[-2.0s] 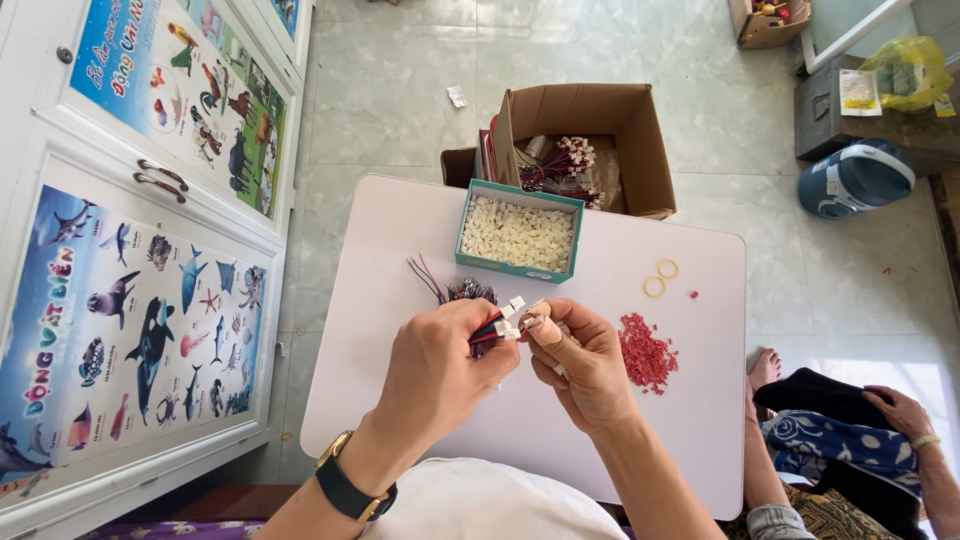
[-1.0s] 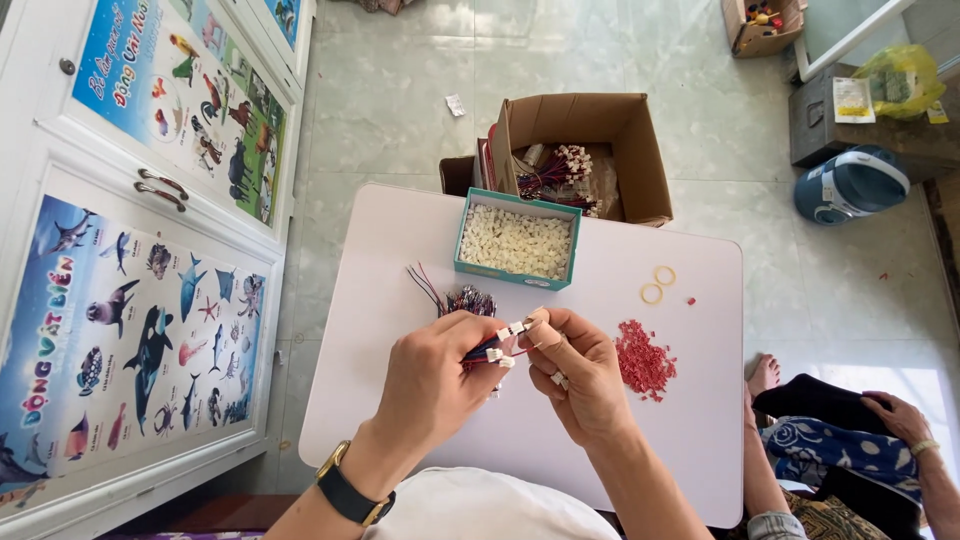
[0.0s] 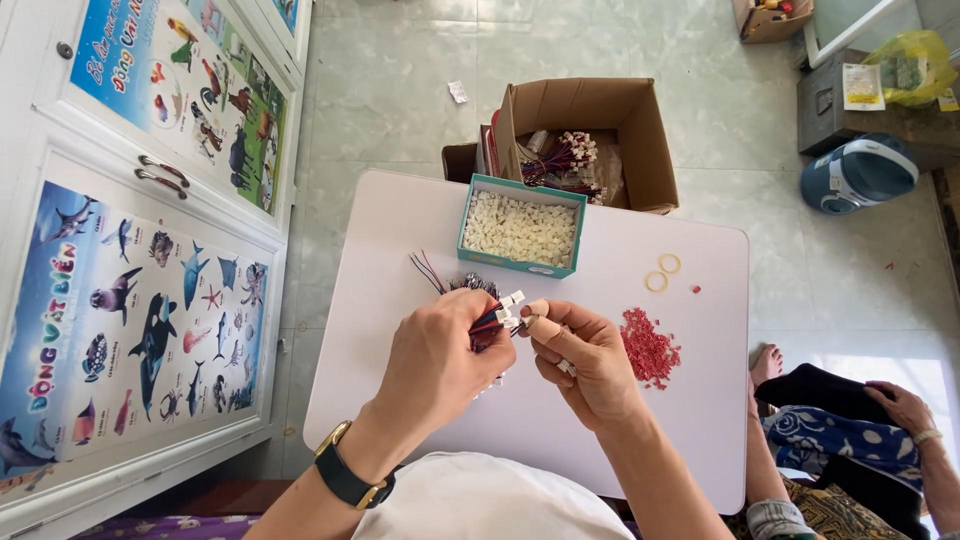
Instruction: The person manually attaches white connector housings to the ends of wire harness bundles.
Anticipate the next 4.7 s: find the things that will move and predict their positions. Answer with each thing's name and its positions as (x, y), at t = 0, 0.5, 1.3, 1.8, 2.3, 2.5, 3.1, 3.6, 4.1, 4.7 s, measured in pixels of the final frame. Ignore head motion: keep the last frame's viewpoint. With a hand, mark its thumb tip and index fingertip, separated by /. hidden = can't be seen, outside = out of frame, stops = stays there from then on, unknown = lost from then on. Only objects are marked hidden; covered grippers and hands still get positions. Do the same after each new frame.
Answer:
bundle of wires with white connectors: (494, 316) (489, 318) (475, 313) (505, 337) (433, 304) (436, 302) (454, 341) (450, 322) (454, 308) (469, 312)
single red, blue and black wire harness: (429, 273) (429, 273) (429, 273) (429, 273) (429, 273) (430, 273) (497, 309) (484, 302) (497, 329) (512, 321)
left hand: (504, 328)/(489, 328) (502, 333)/(487, 331) (510, 333)/(505, 340) (516, 345)/(532, 348) (455, 317)/(460, 314) (452, 310)/(437, 319) (481, 341)/(475, 330) (482, 328)/(482, 336) (488, 312)/(489, 318) (500, 323)/(498, 337)
right hand: (540, 323)/(526, 314) (542, 324)/(530, 319) (535, 332)/(521, 327) (592, 299)/(567, 302) (574, 309)/(553, 311) (562, 305)/(541, 301) (496, 331)/(490, 346) (490, 338)/(489, 347) (512, 331)/(500, 340) (527, 305)/(516, 318)

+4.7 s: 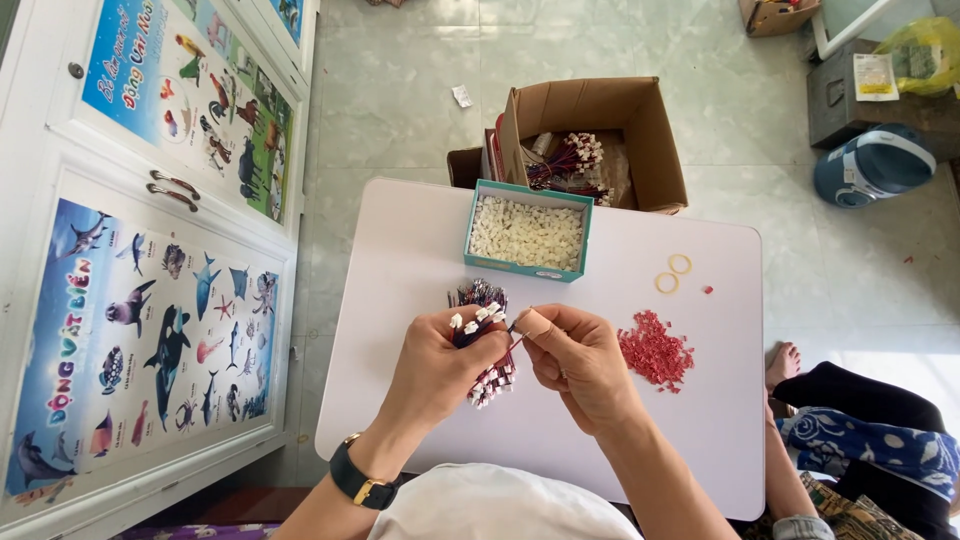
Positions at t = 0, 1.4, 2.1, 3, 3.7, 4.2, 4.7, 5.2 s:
bundle of wires with white connectors: (473, 326) (476, 331) (452, 330) (493, 296) (451, 322) (463, 326) stops
handful of white connector housings: hidden (528, 375) (560, 265) (566, 326) (554, 343) (544, 355) (545, 343) (542, 344)
single red, blue and black wire harness: (513, 337) hidden hidden (527, 317) (479, 347) (486, 340) stops
left hand: (504, 336)/(502, 350) (504, 341)/(504, 351) (480, 338)/(480, 347) (515, 314)/(510, 326) (476, 344)/(468, 352) (483, 344)/(475, 356) stops
right hand: (530, 317)/(520, 329) (539, 339)/(499, 327) (570, 255)/(553, 251) (553, 300)/(547, 293) (517, 337)/(509, 325) (526, 335)/(523, 325) (522, 335)/(521, 324) (516, 336)/(516, 326)

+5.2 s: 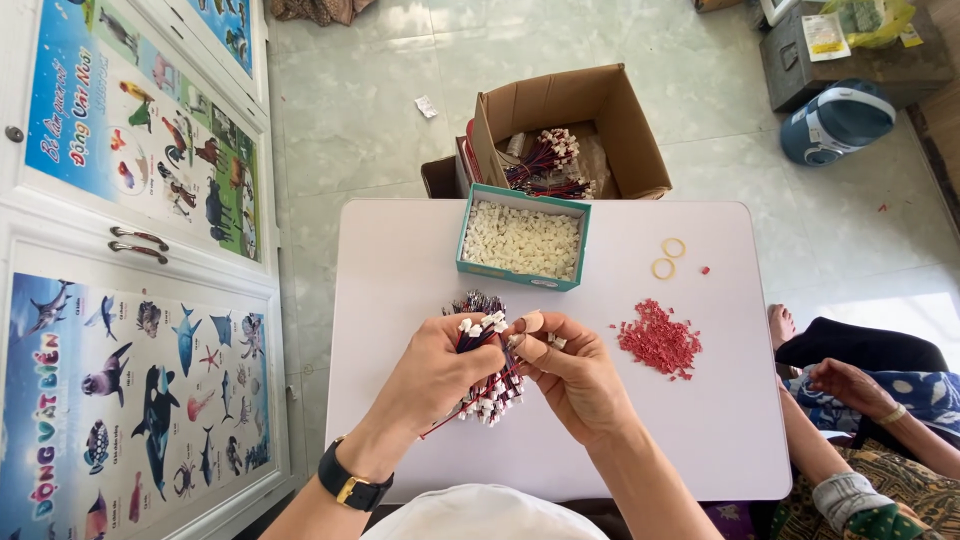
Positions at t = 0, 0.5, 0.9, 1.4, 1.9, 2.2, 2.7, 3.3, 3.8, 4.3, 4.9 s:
bundle of wires with white connectors: (477, 333) (474, 329) (471, 327) (480, 335) (474, 332) (473, 332) (489, 350) (477, 337) (478, 329) (475, 332) (490, 380)
handful of white connector housings: (557, 342) (554, 350) (552, 349) (550, 345) (551, 346) (548, 353) (544, 371) (549, 361) (548, 356) (542, 364) (544, 400)
left hand: (496, 354)/(492, 364) (494, 351)/(485, 361) (496, 345)/(490, 360) (498, 348)/(498, 361) (496, 352)/(495, 359) (498, 351)/(496, 358) (515, 359)/(501, 344) (497, 351)/(485, 356) (501, 348)/(492, 355) (500, 351)/(491, 358) (498, 389)/(485, 374)
right hand: (529, 339)/(526, 328) (530, 343)/(523, 334) (529, 344)/(525, 333) (526, 339)/(524, 327) (526, 341)/(520, 330) (525, 343)/(520, 336) (533, 344)/(527, 331) (538, 340)/(530, 327) (534, 335)/(526, 322) (530, 343)/(522, 330) (536, 348)/(523, 368)

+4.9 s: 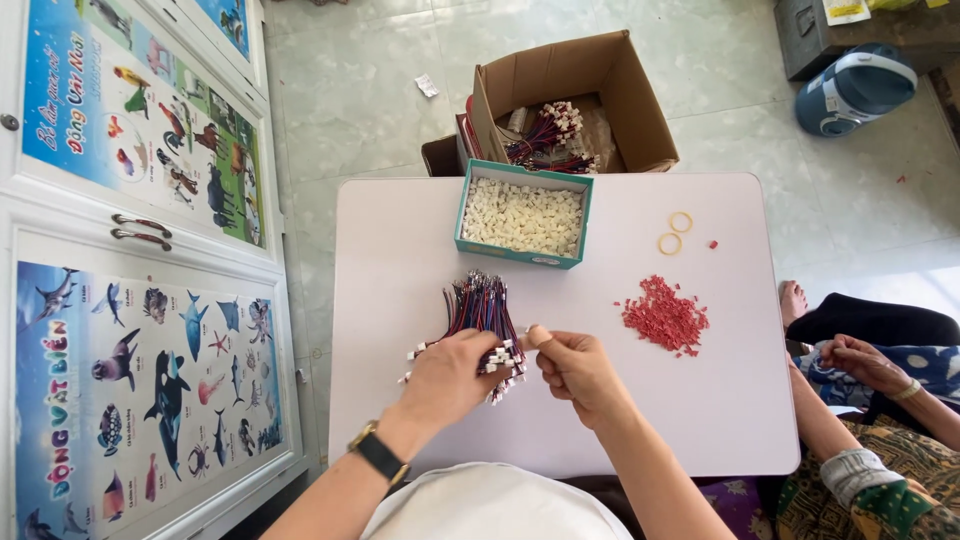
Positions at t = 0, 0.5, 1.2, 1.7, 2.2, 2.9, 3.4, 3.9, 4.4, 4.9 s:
bundle of wires with white connectors: (494, 359) (475, 346) (445, 313) (467, 334) (469, 324) (471, 323) (462, 317) (448, 306) (516, 373) (440, 296)
handful of white connector housings: (548, 376) (550, 403) hidden hidden (563, 361) (556, 369) (539, 358) (573, 357) hidden hidden
single red, blue and black wire harness: hidden (509, 368) (481, 365) (512, 335) (517, 328) (515, 328) hidden hidden hidden hidden
left hand: (502, 367)/(488, 352) (505, 357)/(501, 362) (481, 324)/(482, 326) (503, 342)/(506, 348) (503, 333)/(506, 346) (502, 336)/(505, 348) (491, 323)/(485, 337) (482, 314)/(481, 327) (514, 371)/(526, 339) (484, 317)/(477, 305)
right hand: (540, 325)/(527, 346) (520, 367)/(518, 381) (500, 386)/(493, 398) (531, 315)/(517, 325) (551, 305)/(523, 319) (534, 319)/(514, 319) (555, 313)/(507, 316) (555, 315)/(555, 334) (538, 335)/(541, 349) (513, 373)/(524, 382)

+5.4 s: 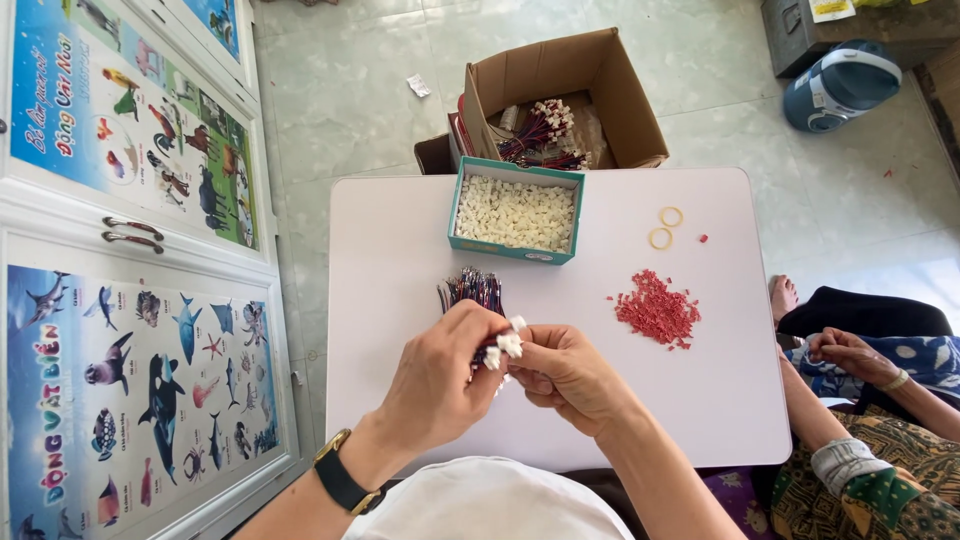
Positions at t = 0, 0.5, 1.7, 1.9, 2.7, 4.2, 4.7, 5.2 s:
bundle of wires with white connectors: (495, 348) (463, 319) (431, 186) (432, 188) (415, 189) (522, 332) (525, 368) (479, 336)
handful of white connector housings: hidden (541, 352) (553, 363) (569, 375) (586, 376) (575, 383) (563, 388) (546, 391)
beige tape finger cap: (503, 356) (495, 329) hidden hidden hidden (438, 200) stops
left hand: (499, 360)/(502, 340) (478, 313)/(477, 326) (442, 192)/(431, 195) (434, 198)/(435, 199) (441, 198)/(431, 197) (520, 348)/(514, 336) (519, 373)/(528, 357) (511, 347)/(515, 355)
right hand: (509, 343)/(512, 358) (501, 334)/(499, 354) (555, 327)/(534, 321) (557, 327)/(539, 333) (580, 336)/(559, 342) (562, 347)/(550, 358) (547, 360)/(533, 362) (533, 364)/(521, 376)

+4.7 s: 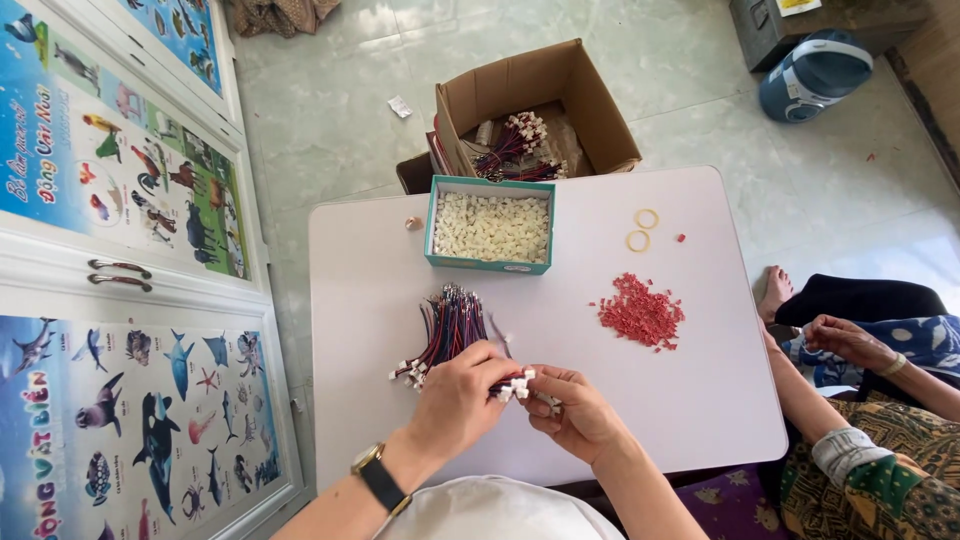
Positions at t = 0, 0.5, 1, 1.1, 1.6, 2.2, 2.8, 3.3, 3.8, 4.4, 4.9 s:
bundle of wires with white connectors: (510, 387) (459, 359) (440, 335) (446, 349) (465, 361) (466, 357) (471, 359) (474, 356) (469, 359) (462, 347) (460, 350)
handful of white connector housings: (552, 403) (531, 410) hidden hidden hidden hidden hidden hidden hidden hidden hidden
single red, blue and black wire harness: (501, 342) (501, 343) (488, 357) (497, 368) (506, 380) (510, 372) (508, 384) (511, 383) (510, 372) (493, 385) (482, 377)
left hand: (504, 392)/(512, 376) (492, 368)/(497, 376) (473, 337)/(478, 343) (486, 355)/(490, 363) (505, 368)/(507, 380) (496, 366)/(495, 387) (497, 379)/(487, 395) (498, 377)/(485, 394) (508, 373)/(499, 373) (499, 377)/(488, 386) (491, 361)/(487, 377)
right hand: (534, 376)/(520, 379) (516, 383)/(505, 396) (492, 413)/(485, 412) (513, 378)/(501, 384) (535, 345)/(521, 350) (527, 350)/(511, 353) (531, 365)/(518, 354) (531, 365)/(517, 353) (526, 365)/(515, 355) (531, 367)/(518, 354) (515, 365)/(505, 354)

